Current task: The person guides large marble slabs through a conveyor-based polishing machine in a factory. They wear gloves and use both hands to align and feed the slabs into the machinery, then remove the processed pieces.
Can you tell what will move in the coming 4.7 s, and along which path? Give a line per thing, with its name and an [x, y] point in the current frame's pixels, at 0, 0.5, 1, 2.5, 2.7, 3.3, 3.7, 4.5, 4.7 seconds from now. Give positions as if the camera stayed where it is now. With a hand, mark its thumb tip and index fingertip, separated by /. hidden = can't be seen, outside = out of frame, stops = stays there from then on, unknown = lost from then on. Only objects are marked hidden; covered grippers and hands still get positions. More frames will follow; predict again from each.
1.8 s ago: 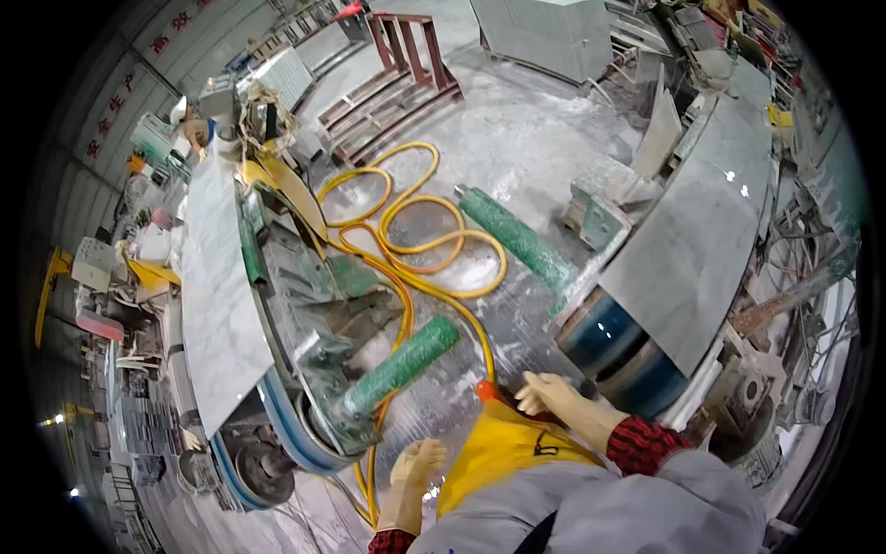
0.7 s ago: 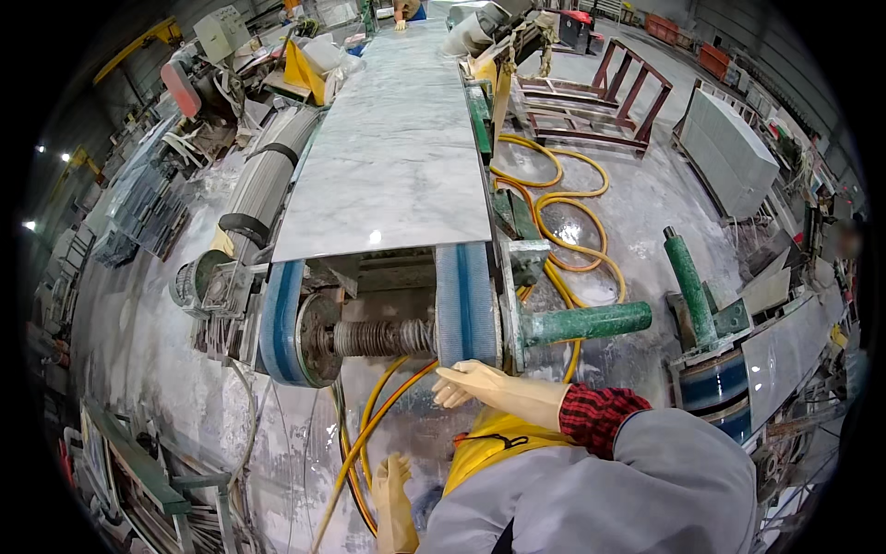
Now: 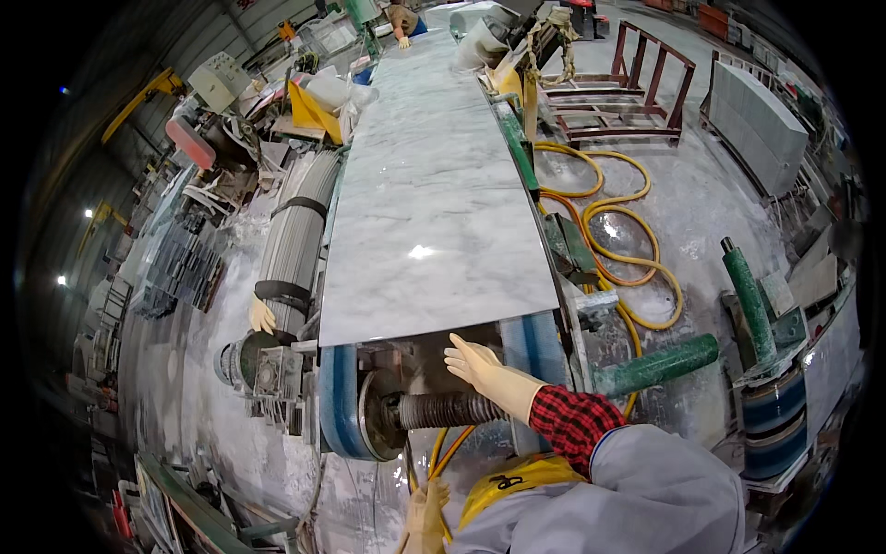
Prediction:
left hand: [432, 480]/[437, 482] [384, 454]/[394, 451] [368, 463]/[378, 459] [359, 361]/[350, 343] [360, 362]/[351, 343] [370, 366]/[358, 346] stops
right hand: [455, 338]/[453, 342] [467, 311]/[466, 320] [460, 306]/[467, 315] [520, 337]/[533, 311] [523, 338]/[536, 313] [530, 344]/[541, 318] [534, 346]/[544, 320] stops

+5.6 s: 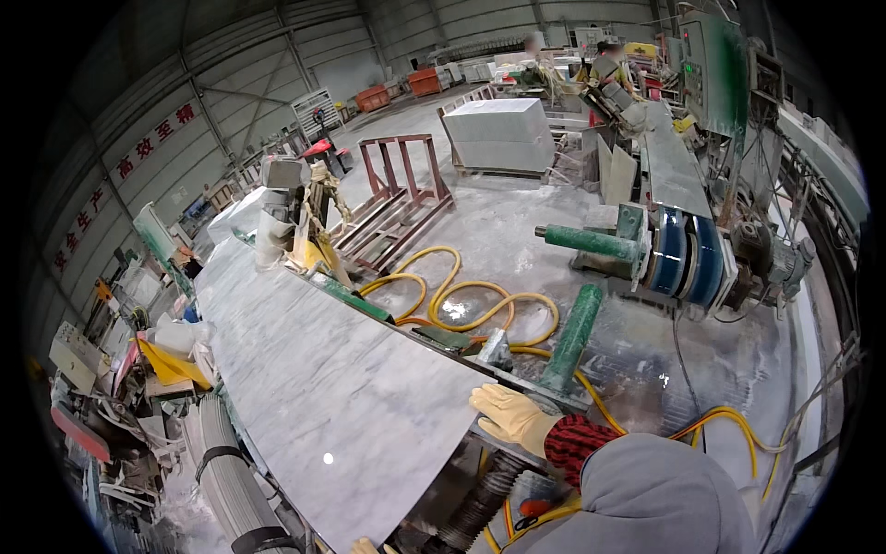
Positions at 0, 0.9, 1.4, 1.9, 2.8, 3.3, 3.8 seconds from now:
left hand: [386, 546]/[362, 540] [387, 547]/[364, 540] [385, 549]/[363, 543] [407, 539]/[381, 530] [434, 536]/[402, 533] [396, 551]/[363, 551] [405, 552]/[375, 553]
right hand: [482, 422]/[474, 399] [479, 426]/[469, 403] [499, 444]/[490, 421] [499, 450]/[491, 427] [516, 456]/[495, 444] [525, 436]/[524, 435] [536, 443]/[526, 435]

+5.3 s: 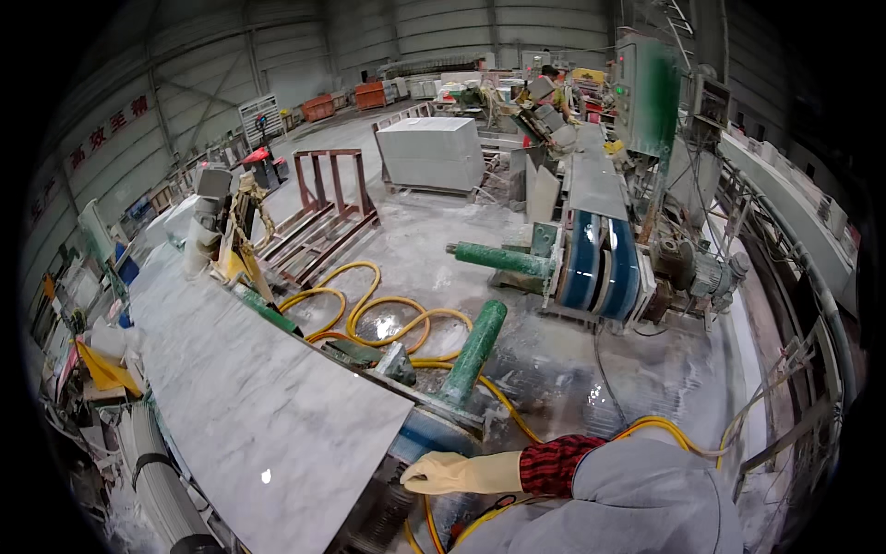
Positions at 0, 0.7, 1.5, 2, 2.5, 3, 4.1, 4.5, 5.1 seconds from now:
white marble slab: [312, 457] [320, 469] [373, 499] [380, 448] [505, 294] [598, 322] [604, 283] [609, 251] [609, 230]
left hand: outside outside [320, 518]/[307, 528] [289, 542]/[267, 546] [431, 373]/[426, 390] [543, 341]/[543, 358] [553, 307]/[557, 321] [560, 300]/[562, 314] [559, 285]/[562, 300]
right hand: [411, 486]/[407, 481] [366, 482]/[369, 488] [452, 520]/[457, 531] [457, 508]/[429, 510] [560, 316]/[553, 312] [629, 313]/[625, 317] [634, 359]/[627, 362] [632, 324]/[626, 335] [631, 297]/[626, 309]

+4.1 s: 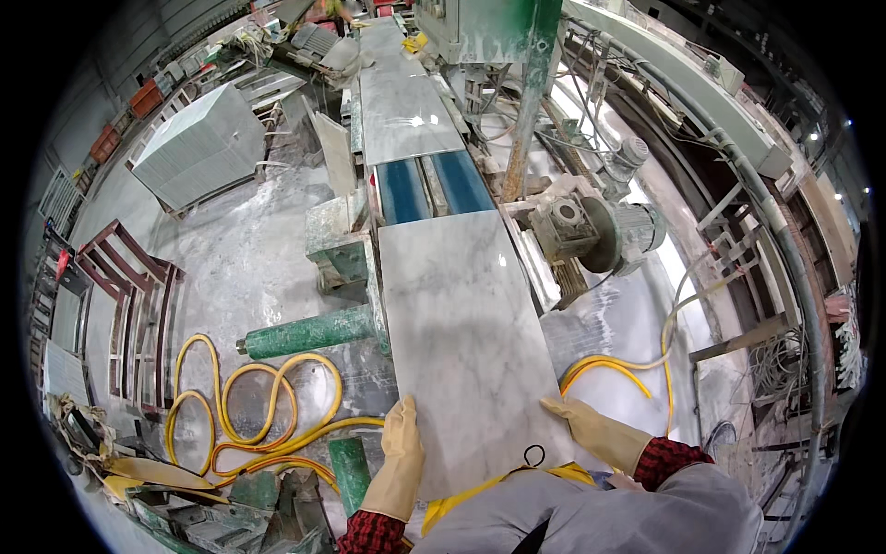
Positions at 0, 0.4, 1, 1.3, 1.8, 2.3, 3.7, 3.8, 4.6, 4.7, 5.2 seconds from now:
white marble slab: [467, 346] [458, 266] [442, 216] [437, 212] [441, 212] [437, 220] [430, 234] stops
left hand: [405, 397]/[420, 401] [409, 389]/[422, 392] [398, 365]/[412, 372] [394, 363]/[411, 370] [393, 358]/[406, 365] [398, 362]/[411, 369] [385, 436]/[397, 434] [384, 436]/[396, 434] [455, 525]/[462, 524] [460, 528]/[467, 528] outside
right hand: [549, 415]/[538, 410] [532, 374]/[524, 376] [515, 326]/[511, 337] [512, 320]/[509, 334] [509, 318]/[503, 331] [510, 319]/[508, 335] [411, 330]/[393, 311] [414, 328]/[396, 310] [503, 295]/[483, 286] [509, 289]/[489, 282] [448, 359]/[425, 358]

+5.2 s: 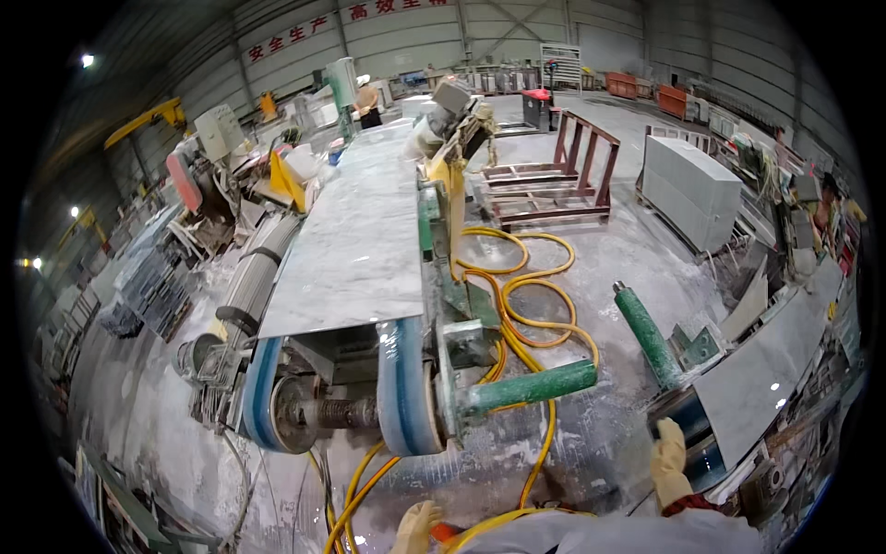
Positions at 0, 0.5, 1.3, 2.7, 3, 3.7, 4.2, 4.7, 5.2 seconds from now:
left hand: [430, 502]/[435, 503] [340, 535]/[347, 535] [277, 441]/[276, 442] [297, 361]/[291, 344] [295, 362]/[289, 345] [297, 367]/[289, 347] stops
right hand: [662, 443]/[661, 425] [440, 419]/[435, 402] [397, 361]/[401, 341] [406, 355]/[405, 343] [409, 335]/[414, 319] [415, 342]/[421, 324] [415, 347]/[423, 329] [418, 348]/[425, 333] [410, 346]/[415, 329]

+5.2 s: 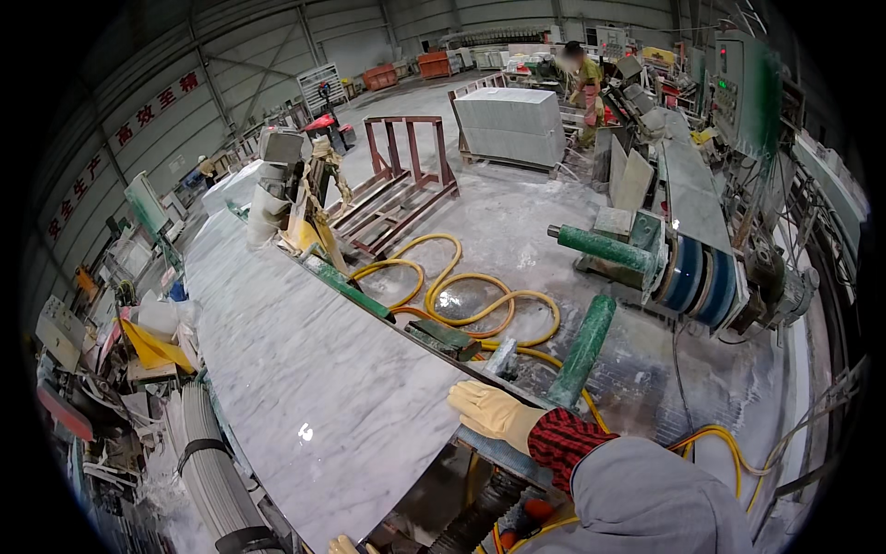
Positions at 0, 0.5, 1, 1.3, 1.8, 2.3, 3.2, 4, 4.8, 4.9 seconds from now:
left hand: [370, 547]/[340, 537] [376, 547]/[346, 539] [377, 549]/[349, 540] [378, 550]/[349, 542] [379, 551]/[351, 544] [380, 552]/[352, 544] [385, 553]/[355, 547] outside/[359, 549] outside/[361, 552] unknown
right hand: [463, 417]/[452, 399] [471, 416]/[459, 398] [473, 416]/[461, 399] [473, 417]/[462, 401] [474, 418]/[463, 403] [475, 420]/[465, 405] [480, 421]/[468, 405] [484, 422]/[472, 405] stops

